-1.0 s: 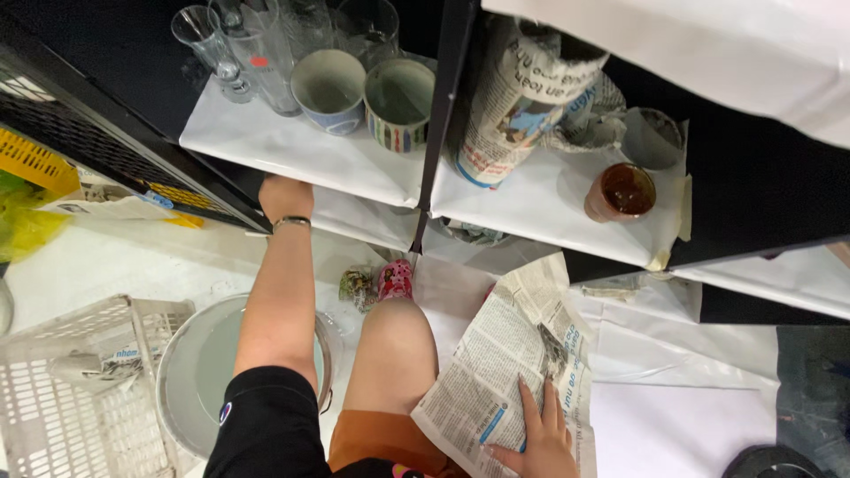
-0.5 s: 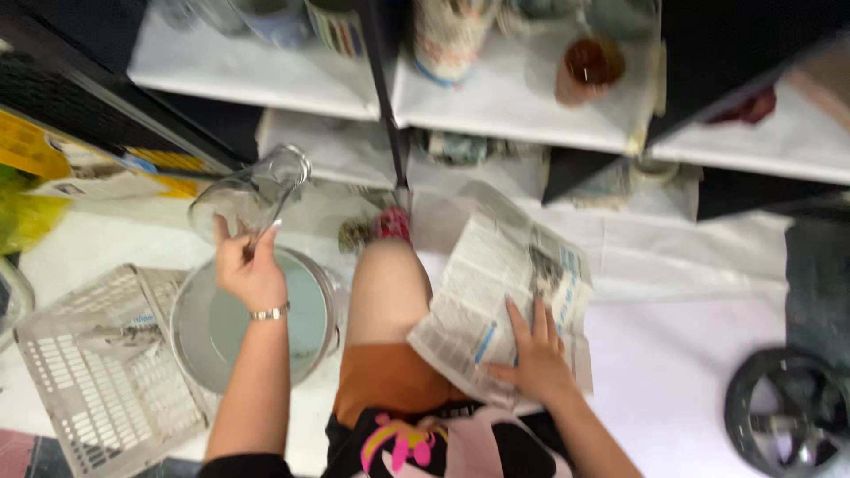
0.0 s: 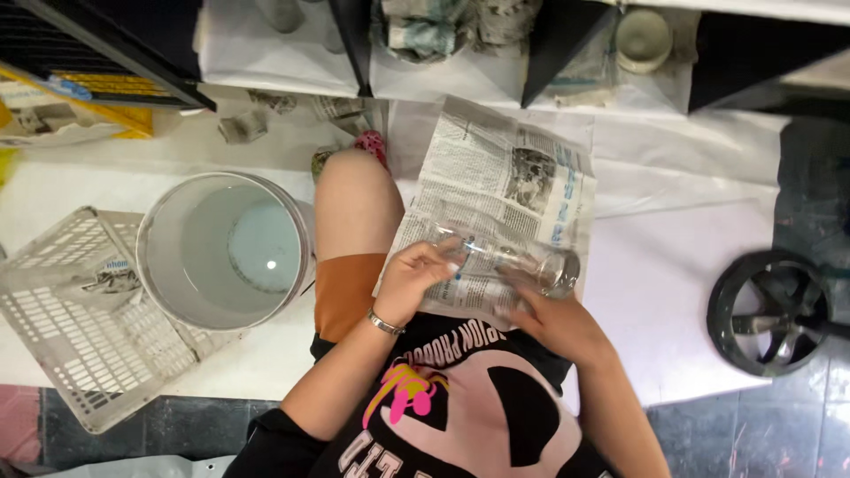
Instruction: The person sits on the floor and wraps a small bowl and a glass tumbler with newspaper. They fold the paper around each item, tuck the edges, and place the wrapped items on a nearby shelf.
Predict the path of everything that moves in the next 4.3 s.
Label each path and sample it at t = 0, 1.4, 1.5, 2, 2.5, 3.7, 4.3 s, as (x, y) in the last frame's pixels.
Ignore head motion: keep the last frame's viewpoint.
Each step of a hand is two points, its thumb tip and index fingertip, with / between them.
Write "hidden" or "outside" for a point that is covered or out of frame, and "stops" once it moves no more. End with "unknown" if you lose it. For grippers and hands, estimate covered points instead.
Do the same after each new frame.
tall clear glass tumbler: (498, 252) (473, 250) (479, 254) (489, 247) (481, 257) (478, 263) (472, 261)
newspaper sheet with blue headline: (494, 206) (484, 188) (494, 194) (520, 176) (510, 180) (491, 187) (489, 183)
left hand: (445, 266)/(439, 268) (429, 277)/(427, 287) (435, 277)/(433, 288) (445, 281)/(439, 287) (448, 303)/(447, 244) (419, 303)/(423, 301) (446, 292)/(462, 271)
right hand: (500, 324)/(501, 269) (544, 302)/(557, 263) (539, 308)/(564, 270) (474, 326)/(475, 278) (498, 303)/(515, 241) (501, 288)/(506, 245) (494, 301)/(492, 243)

